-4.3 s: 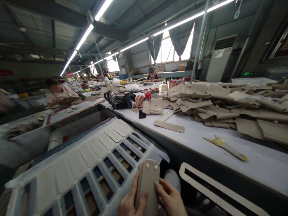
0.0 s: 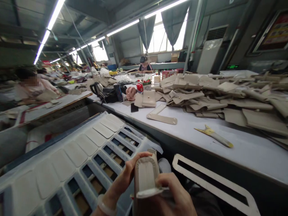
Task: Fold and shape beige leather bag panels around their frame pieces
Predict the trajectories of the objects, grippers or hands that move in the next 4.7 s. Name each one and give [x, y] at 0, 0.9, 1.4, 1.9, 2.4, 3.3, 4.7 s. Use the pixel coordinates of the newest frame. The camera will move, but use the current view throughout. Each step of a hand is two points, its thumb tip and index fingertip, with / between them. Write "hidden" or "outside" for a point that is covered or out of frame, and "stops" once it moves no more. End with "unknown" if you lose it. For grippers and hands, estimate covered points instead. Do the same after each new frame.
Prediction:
beige leather bag shell with studded base: [147, 187] [146, 183] [146, 182] [145, 181] [144, 180] [150, 181] [153, 182]
left hand: [128, 163]/[150, 157] [144, 174]/[140, 156] [140, 167]/[140, 157] [139, 163]/[138, 158] unknown

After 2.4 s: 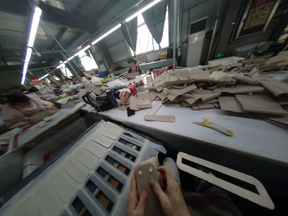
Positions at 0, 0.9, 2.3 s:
beige leather bag shell with studded base: [148, 187] [155, 186] [158, 189]
right hand: [154, 181]/[156, 174] [153, 169]/[152, 160] [154, 165]/[155, 169]

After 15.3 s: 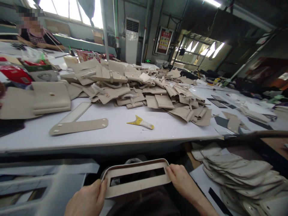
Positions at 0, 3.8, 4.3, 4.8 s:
beige leather bag shell with studded base: [136, 164] hidden hidden [135, 183]

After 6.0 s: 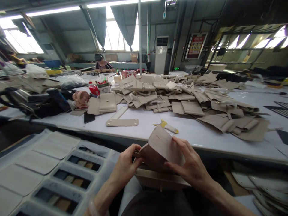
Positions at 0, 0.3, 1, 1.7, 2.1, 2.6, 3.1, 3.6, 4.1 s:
beige leather bag shell with studded base: [160, 179] [162, 181] [151, 182] [148, 184] [144, 183] [138, 187] [137, 186] [135, 186] [135, 188]
beige lining pouch with oblong base panel: [163, 150] [166, 158] [157, 166] [155, 168] [164, 166] [167, 171] [166, 168] [167, 166] [165, 163]
left hand: [141, 158]/[142, 152] [141, 166]/[146, 163] [128, 162]/[138, 159] [130, 161]/[143, 157] [131, 162]/[141, 159] [131, 163]/[139, 159] [135, 161]/[140, 158] [137, 160]/[143, 161] [138, 159]/[143, 161]
right hand: [169, 159]/[173, 138] [171, 162]/[167, 146] [161, 178]/[154, 162] [158, 169]/[155, 166] [147, 169]/[140, 166] [144, 172]/[138, 168] [145, 172]/[138, 166] [144, 169]/[140, 164] [147, 167]/[141, 162]

